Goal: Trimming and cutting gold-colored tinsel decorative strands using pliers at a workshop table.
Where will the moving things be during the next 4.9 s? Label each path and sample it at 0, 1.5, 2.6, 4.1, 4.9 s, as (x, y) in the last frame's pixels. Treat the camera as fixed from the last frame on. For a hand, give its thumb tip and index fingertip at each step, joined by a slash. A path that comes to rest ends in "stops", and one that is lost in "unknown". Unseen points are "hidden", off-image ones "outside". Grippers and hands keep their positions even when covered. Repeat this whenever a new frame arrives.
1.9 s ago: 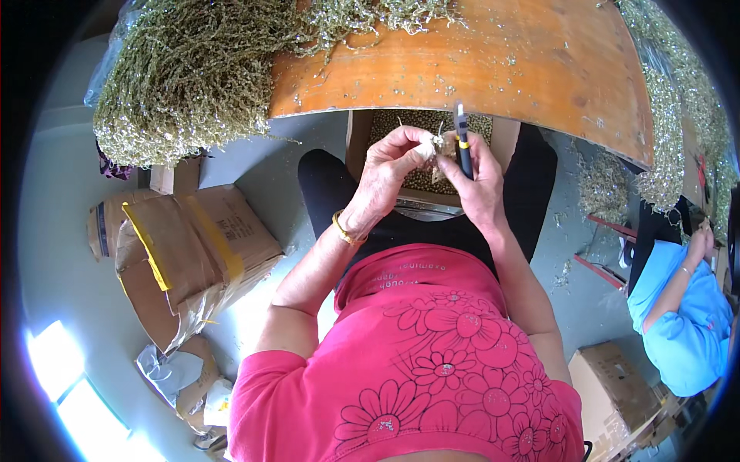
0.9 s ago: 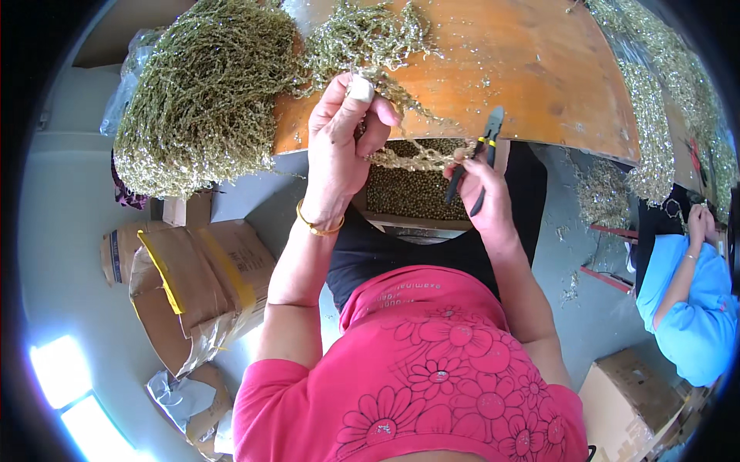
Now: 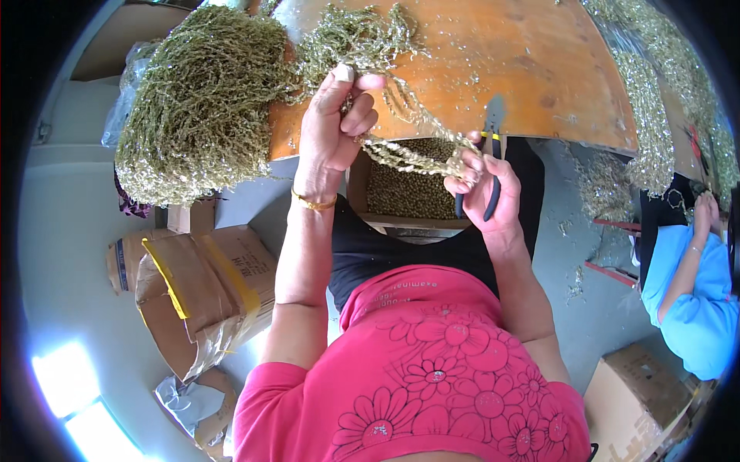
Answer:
black and yellow cutting pliers: (489, 143) (408, 203) (452, 196) (485, 194) (448, 144)
small bunch of gold tinsel strands: (410, 133) (372, 141) (396, 154) (400, 155) (400, 180)
left hand: (338, 72)/(343, 82) (309, 89)/(330, 90) (390, 153)/(373, 113) (351, 148)/(361, 120) (376, 167)/(392, 141)
right hand: (491, 161)/(475, 139) (403, 225)/(403, 195) (456, 217)/(433, 203) (486, 211)/(477, 196) (426, 160)/(429, 142)

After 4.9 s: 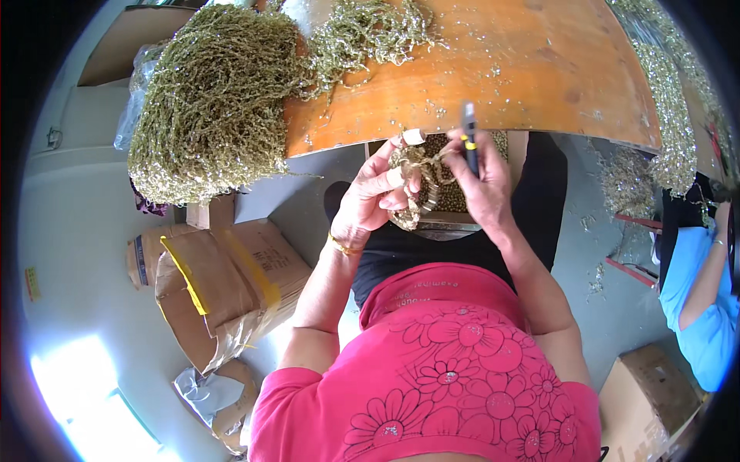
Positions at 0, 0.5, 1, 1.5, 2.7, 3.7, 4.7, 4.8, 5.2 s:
black and yellow cutting pliers: (469, 141) (517, 140) (450, 214) (442, 210) (444, 209) (462, 197) (538, 199) (528, 191) (439, 158)
small bunch of gold tinsel strands: (421, 179) (427, 171) (419, 179) (406, 186) (411, 181) (415, 182) (349, 136) (357, 124) (347, 129)
left hand: (396, 167)/(412, 138) (410, 182)/(419, 144) (407, 185)/(417, 144) (407, 192)/(418, 152) (404, 187)/(412, 145) (409, 178)/(420, 155) (352, 134)/(357, 117) (353, 120)/(357, 102) (354, 131)/(369, 103)
right hand: (447, 158)/(450, 139) (505, 148)/(503, 130) (442, 236)/(437, 210) (435, 226)/(441, 202) (435, 228)/(431, 202) (459, 206)/(444, 194) (530, 214)/(535, 198) (518, 207)/(518, 188) (430, 162)/(424, 150)

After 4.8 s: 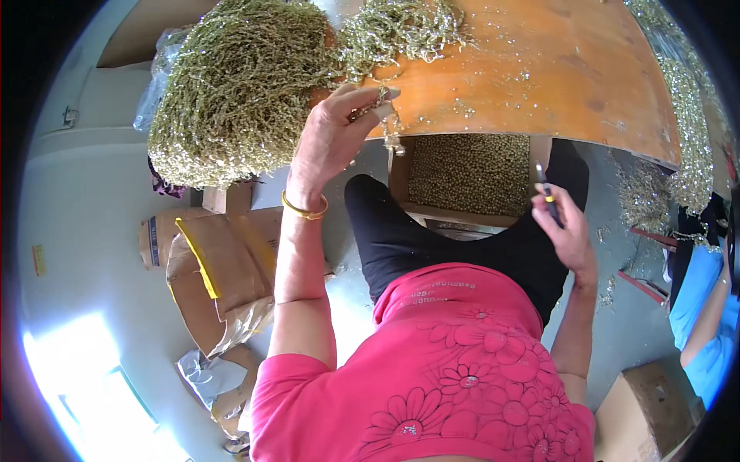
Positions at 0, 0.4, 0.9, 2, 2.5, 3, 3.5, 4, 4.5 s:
black and yellow cutting pliers: (548, 196) (463, 158) (507, 152) (519, 140) (538, 145) (533, 184) (526, 196) (547, 191) (481, 176)
small bunch of gold tinsel strands: (384, 118) (379, 121) (381, 127) (437, 150) (478, 167) (476, 168) (473, 173) (475, 174) (443, 155)
left hand: (381, 114)/(385, 96) (385, 125)/(401, 98) (334, 109)/(360, 86) (387, 144)/(387, 111) (473, 173)/(483, 158) (466, 157)/(475, 147) (469, 159)/(478, 147) (466, 161)/(477, 152) (446, 157)/(466, 144)
right hand: (538, 211)/(539, 192) (454, 161)/(448, 149) (496, 160)/(489, 144) (502, 153)/(499, 129) (519, 160)/(516, 133) (526, 200)/(529, 173) (528, 213)/(529, 182) (534, 199)/(537, 189) (493, 163)/(469, 167)

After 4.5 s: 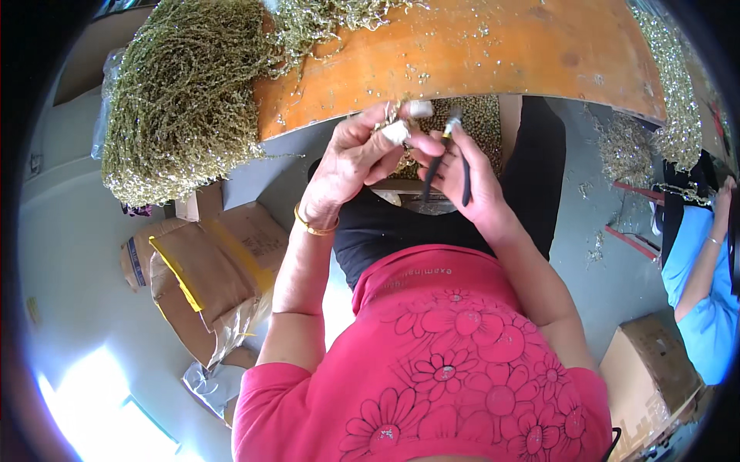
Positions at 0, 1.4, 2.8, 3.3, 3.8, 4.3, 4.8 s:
black and yellow cutting pliers: (449, 144) (465, 114) (510, 93) (485, 106) (479, 97) (481, 103) (500, 105)
small bunch of gold tinsel strands: (399, 127) (429, 138) (455, 123) (443, 133) (433, 137) stops
left hand: (401, 130)/(425, 112) (414, 122)/(424, 120) (396, 129)/(390, 108) (433, 131)/(434, 121) (426, 132)/(419, 125) (425, 137)/(432, 130) (424, 134)/(426, 121)
right hand: (461, 128)/(434, 135) (434, 136)/(443, 106) (497, 112)/(487, 82) (459, 130)/(464, 96) (454, 126)/(454, 93) (450, 131)/(457, 93) (468, 124)/(481, 92)

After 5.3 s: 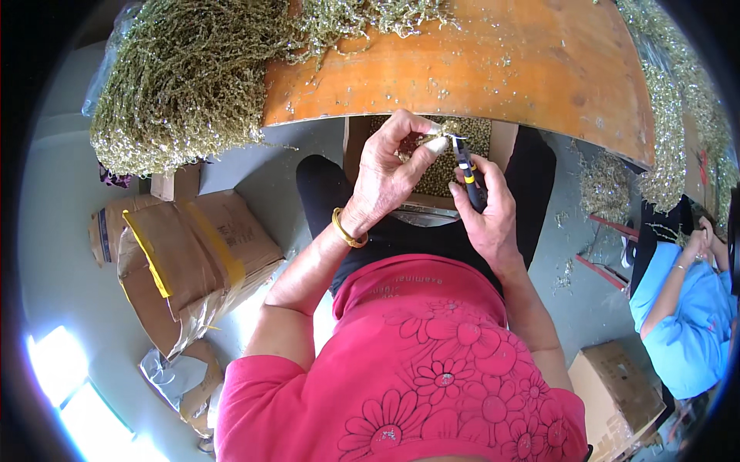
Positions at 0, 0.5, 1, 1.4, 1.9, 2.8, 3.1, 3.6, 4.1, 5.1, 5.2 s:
black and yellow cutting pliers: (468, 174) (463, 172) (468, 175) (494, 168) (483, 166) (468, 162) (473, 161) (468, 171) (464, 176) (465, 167) (466, 167)
small bunch of gold tinsel strands: (425, 141) (425, 133) (432, 135) (406, 223) (430, 131) (438, 129) (412, 209) (433, 155) (430, 135) (409, 216) (412, 217)
left hand: (438, 146)/(431, 135) (431, 141)/(426, 128) (446, 141)/(442, 119) (456, 151)/(467, 180) (434, 138)/(440, 133) (434, 138)/(441, 136) (429, 142)/(445, 168) (436, 149)/(445, 156) (428, 151)/(430, 135) (424, 144)/(439, 163) (422, 144)/(437, 164)
right hand: (457, 184)/(471, 158) (453, 184)/(468, 158) (458, 192)/(458, 173) (492, 160)/(499, 143) (470, 180)/(480, 152) (462, 174)/(469, 150) (473, 166)/(475, 142) (457, 189)/(459, 160) (457, 193)/(460, 164) (468, 174)/(472, 149) (467, 173)/(470, 148)

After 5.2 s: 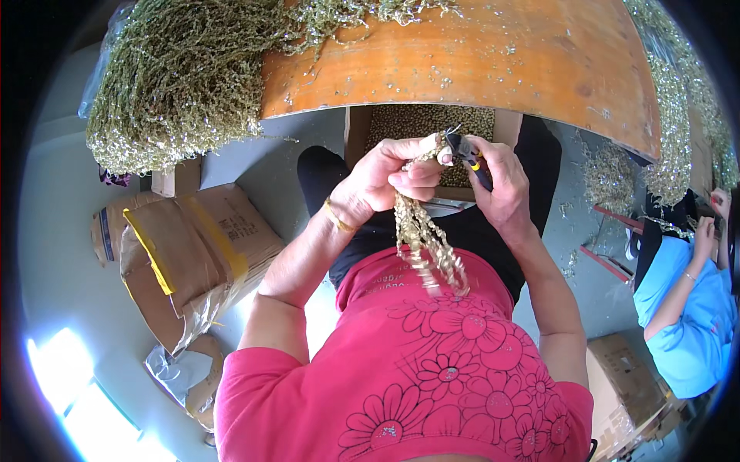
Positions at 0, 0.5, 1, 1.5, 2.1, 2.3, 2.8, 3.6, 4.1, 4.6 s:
black and yellow cutting pliers: (471, 158) (467, 166) (460, 159) (465, 152) (464, 153) (463, 154) (480, 135) stops
small bunch of gold tinsel strands: (416, 210) (440, 150) (437, 139) (436, 134) (428, 133) (414, 146) (426, 146) (437, 163) stops
left hand: (426, 135)/(442, 155) (434, 135)/(440, 132) (418, 117)/(435, 111) (448, 151)/(438, 132) (424, 135)/(421, 129) (424, 129)/(421, 129) (417, 123)/(418, 146) (429, 142)/(436, 145) (430, 142)/(438, 137) (433, 140)/(443, 147)
right hand: (472, 165)/(476, 139) (471, 175)/(472, 148) (454, 164)/(467, 137) (461, 161)/(476, 135) (464, 166)/(473, 139) (464, 169)/(471, 143) (451, 153)/(461, 122) (462, 146)/(456, 124) stops

